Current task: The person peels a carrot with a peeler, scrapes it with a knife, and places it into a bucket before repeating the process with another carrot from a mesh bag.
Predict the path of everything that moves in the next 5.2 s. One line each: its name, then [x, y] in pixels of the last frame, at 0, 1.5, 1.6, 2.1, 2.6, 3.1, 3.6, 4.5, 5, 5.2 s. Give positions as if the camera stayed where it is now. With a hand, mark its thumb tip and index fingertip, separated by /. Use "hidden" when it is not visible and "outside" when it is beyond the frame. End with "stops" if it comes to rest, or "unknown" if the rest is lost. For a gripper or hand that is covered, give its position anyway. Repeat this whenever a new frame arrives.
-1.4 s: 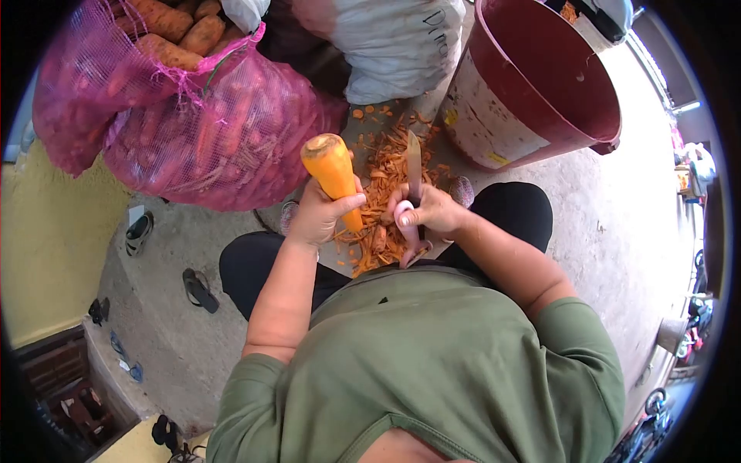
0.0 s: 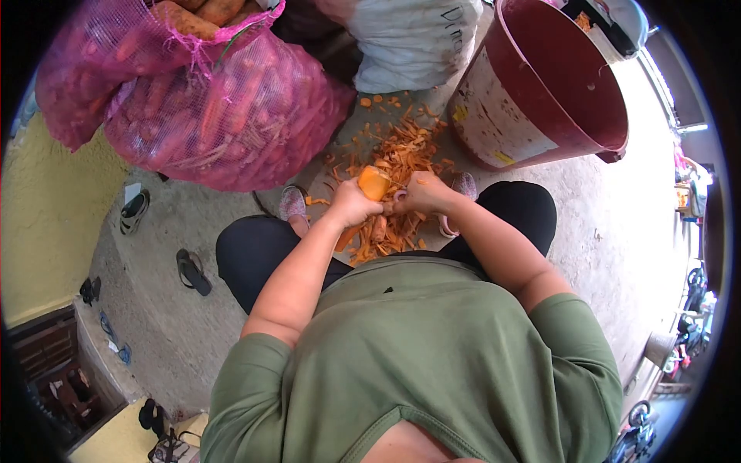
peeled carrot: [373, 186] [369, 181] [366, 182] [371, 185] [375, 183] [373, 188] [379, 200] [631, 88] hidden hidden
pink Y-shaped peeler: [399, 199] [435, 214] [405, 191] [399, 198] [399, 196] [402, 200] [404, 205] [454, 209] [442, 191] [444, 192]
small kitchen knife: hidden hidden hidden [389, 181] [390, 177] [391, 184] [394, 191] [430, 161] [447, 148] [441, 149]
left hand: [380, 206]/[371, 189] [381, 199]/[371, 170] [382, 197]/[370, 169] [388, 204]/[381, 179] [388, 196]/[381, 171] [391, 207]/[388, 182] [386, 225]/[396, 202] [534, 31]/[535, 29] outside outside
right hand: [400, 206]/[417, 203] [405, 194]/[417, 195] [399, 199]/[414, 199] [399, 200]/[413, 197] [397, 204]/[410, 200] [401, 204]/[409, 200] [404, 216]/[408, 205] [432, 177]/[442, 185] [425, 166]/[431, 172] [422, 169]/[434, 174]

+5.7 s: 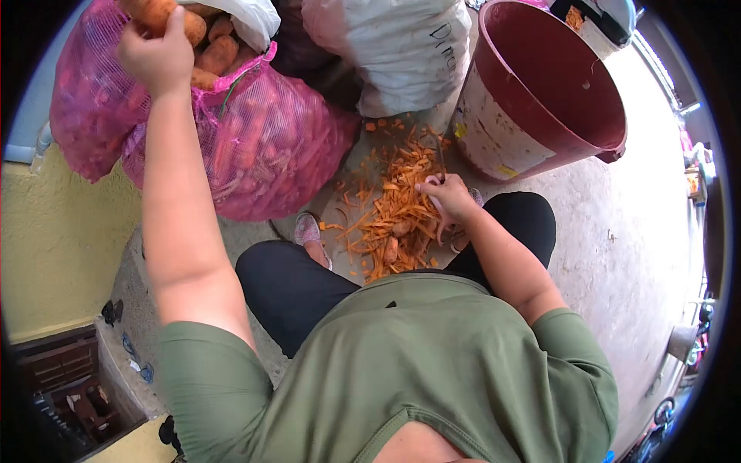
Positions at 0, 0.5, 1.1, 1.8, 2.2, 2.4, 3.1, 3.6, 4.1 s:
thick orange carrot: [152, 12] [371, 215] [384, 228] [392, 242] [388, 243] [384, 233] [388, 233] [389, 233] [394, 238]
pink Y-shaped peeler: [439, 206] [428, 196] [428, 168] [415, 187] [411, 194] [438, 171] [401, 225] stops
small kitchen knife: [442, 164] [459, 141] [469, 129] [452, 138] [448, 143] [460, 126] [436, 154] [439, 153] [443, 154]
left hand: [187, 5]/[151, 13] [355, 192]/[376, 196] [374, 205]/[397, 212] [385, 214]/[404, 226] [380, 214]/[402, 222] [377, 210]/[398, 220] [382, 211]/[405, 218] [385, 211]/[405, 219] [385, 214]/[407, 225]
right hand: [419, 187]/[431, 189] [425, 145]/[424, 155] [441, 123]/[441, 134] [429, 140]/[431, 149] [420, 147]/[421, 159] [458, 130]/[453, 139] [404, 170]/[403, 178] [406, 167]/[405, 178] [413, 166]/[413, 176]

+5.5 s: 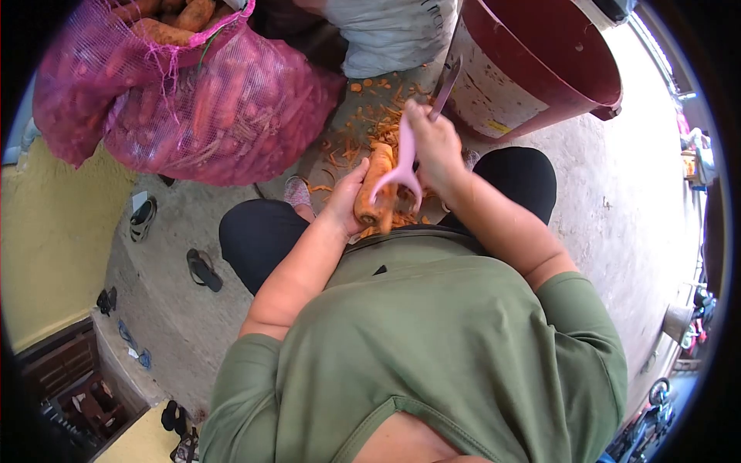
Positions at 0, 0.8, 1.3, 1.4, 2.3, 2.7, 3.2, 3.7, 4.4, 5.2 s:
pink Y-shaped peeler: [404, 166] [433, 119] [436, 117] [421, 131] [429, 122] [414, 140] [408, 153] [407, 162] [422, 124] [394, 178]
small kitchen knife: [442, 96] [464, 79] [459, 88] [457, 90] [453, 92] [451, 93] [446, 88] [443, 92] [476, 84] [426, 99]
left hand: [368, 155]/[395, 161] [374, 164]/[399, 179] [375, 164]/[399, 179] [368, 158]/[393, 171] [371, 161]/[398, 175] [365, 158]/[391, 164] [364, 155]/[391, 163] [369, 149]/[398, 159] [369, 160]/[393, 169] [371, 158]/[394, 167]
right hand: [408, 103]/[404, 120] [453, 76]/[450, 87] [453, 75]/[451, 88] [438, 81]/[433, 93] [445, 79]/[442, 91] [427, 84]/[422, 99] [416, 93]/[411, 107] [411, 102]/[409, 117] [445, 77]/[443, 88] [399, 106]/[399, 122]

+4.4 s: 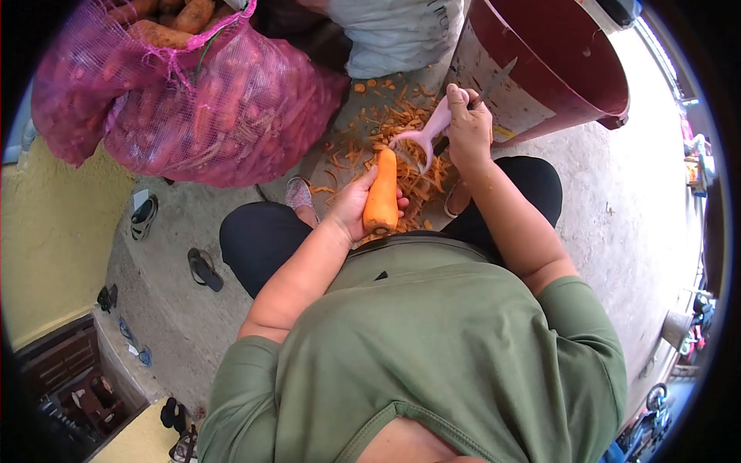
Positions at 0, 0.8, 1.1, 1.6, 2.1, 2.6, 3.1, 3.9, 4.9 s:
thick orange carrot: [382, 192] [380, 192] [379, 193] [386, 197] [383, 201] [374, 190] [379, 191] [373, 190] [368, 172]
pink Y-shaped peeler: [427, 133] [398, 189] [405, 177] [424, 133] [421, 138] [398, 186] [413, 156] [448, 162] [429, 204]
small kitchen knife: [484, 93] [433, 108] [440, 101] [456, 96] [458, 98] [428, 110] [453, 91] hidden hidden
left hand: [372, 167]/[396, 177] [374, 167]/[398, 176] [376, 165]/[397, 174] [378, 171]/[400, 183] [377, 171]/[397, 179] [374, 156]/[400, 165] [371, 166]/[394, 171] [379, 175]/[387, 173] [376, 187]/[360, 172]
right hand: [453, 85]/[450, 96] [404, 115]/[404, 131] [407, 115]/[406, 130] [441, 90]/[436, 100] [435, 90]/[431, 101] [395, 126]/[395, 140] [418, 98]/[415, 110] [426, 114]/[429, 122] [388, 188]/[402, 183]

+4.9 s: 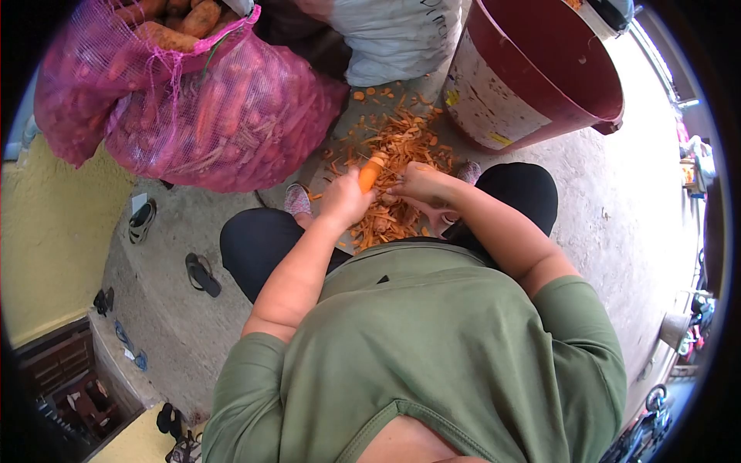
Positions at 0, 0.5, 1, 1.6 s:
thick orange carrot: [368, 178] [375, 152] [376, 171] [363, 173]
pink Y-shaped peeler: [428, 210] [402, 201] [423, 198] [436, 211]
small kitchen knife: hidden hidden [387, 144] [391, 174]
left hand: [377, 193]/[361, 179] [369, 146]/[366, 128] [390, 194]/[384, 164] [370, 191]/[358, 168]
right hand: [388, 194]/[401, 189] [381, 170]/[381, 162] [388, 169]/[392, 164] [389, 195]/[405, 190]

